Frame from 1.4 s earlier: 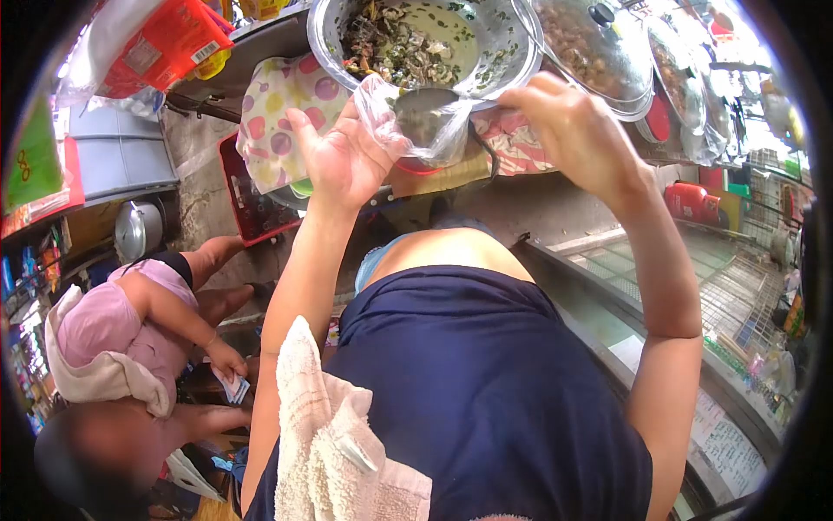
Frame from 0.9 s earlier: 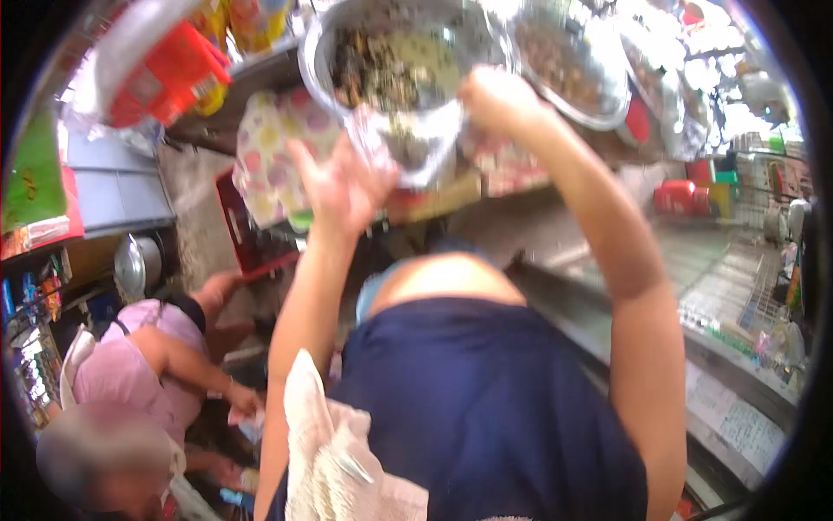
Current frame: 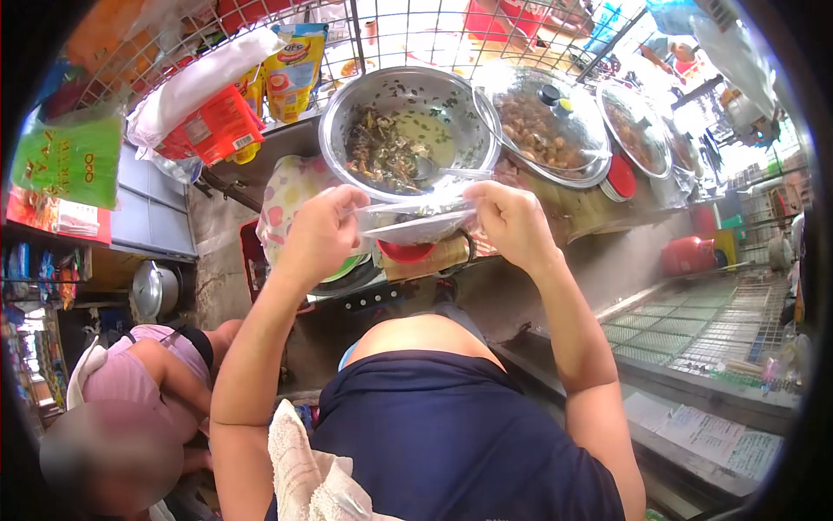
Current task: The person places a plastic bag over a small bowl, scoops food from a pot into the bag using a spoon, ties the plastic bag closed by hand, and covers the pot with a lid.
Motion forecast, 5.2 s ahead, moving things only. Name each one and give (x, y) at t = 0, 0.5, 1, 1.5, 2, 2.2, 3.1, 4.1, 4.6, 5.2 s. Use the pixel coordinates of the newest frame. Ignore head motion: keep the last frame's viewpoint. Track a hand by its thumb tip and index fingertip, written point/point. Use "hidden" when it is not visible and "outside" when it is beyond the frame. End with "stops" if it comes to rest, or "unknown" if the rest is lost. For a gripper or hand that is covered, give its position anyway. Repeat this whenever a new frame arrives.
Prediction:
clear plastic bag: (416, 218) (409, 223) (409, 252) (414, 255) (453, 247) (489, 247) (663, 287) (703, 229) (663, 232) (641, 235)
small red bowl: (407, 246) (407, 246) (407, 246) hidden hidden hidden (591, 244) (619, 175) stops
left hand: (351, 217)/(363, 207) (365, 207)/(361, 198) (417, 160)/(428, 158) (400, 208)/(408, 196) (381, 311)/(382, 297) (391, 296)/(392, 289) (584, 235)/(583, 231) (689, 250)/(687, 241) (667, 236)/(661, 232) (639, 231)/(632, 219)
right hand: (483, 202)/(472, 194) (475, 203)/(481, 200) (431, 178)/(432, 176) (435, 198)/(438, 200) (516, 214)/(519, 215) (570, 239)/(579, 241) (716, 294)/(717, 294) (724, 222)/(733, 224) (727, 251)/(740, 232) (668, 236)/(666, 231)

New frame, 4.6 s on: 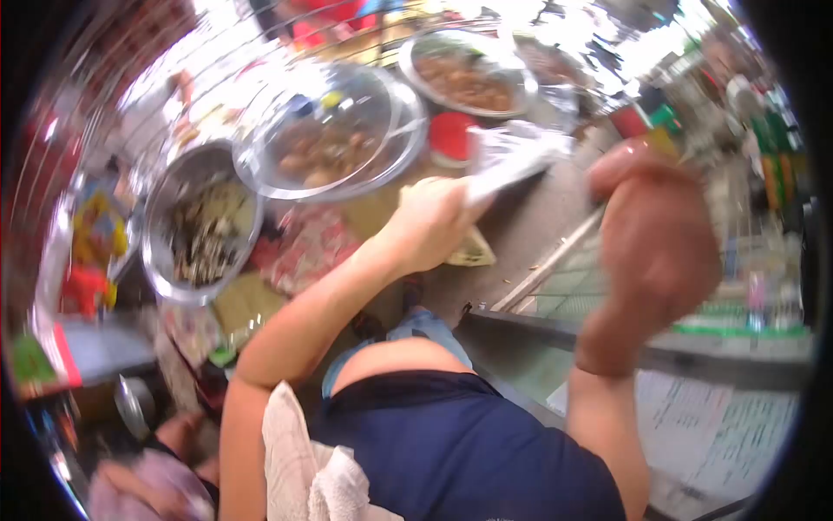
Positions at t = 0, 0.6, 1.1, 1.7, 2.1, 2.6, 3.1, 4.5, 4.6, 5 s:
clear plastic bag: (479, 208) (419, 245) (534, 225) (405, 245) (372, 244) (350, 228) (365, 231) (354, 222) stops
glass lid with black knob: (316, 133) (316, 133) (316, 133) (316, 133) (316, 133) (316, 133) (316, 133) (203, 209) (196, 224) (200, 206)
pink patterned cloth: (306, 250) (306, 250) (306, 250) (306, 250) (306, 250) (306, 250) (306, 250) (293, 273) (290, 272) (304, 270)
left hand: (487, 212)/(480, 209) (396, 246)/(383, 233) (526, 220)/(532, 213) (395, 243)/(401, 233) (369, 243)/(368, 227) (345, 229)/(343, 224) (348, 226)/(357, 228) (290, 281)/(275, 266) (289, 278)/(278, 270) (289, 276)/(261, 260)
right hand: (567, 228)/(579, 183) (454, 230)/(454, 221) (547, 279)/(529, 272) (415, 237)/(407, 236) (385, 217)/(383, 220) (360, 233)/(356, 227) (358, 223)/(358, 219) (183, 173)/(190, 168) (167, 211)/(173, 206) (184, 235)/(187, 224)

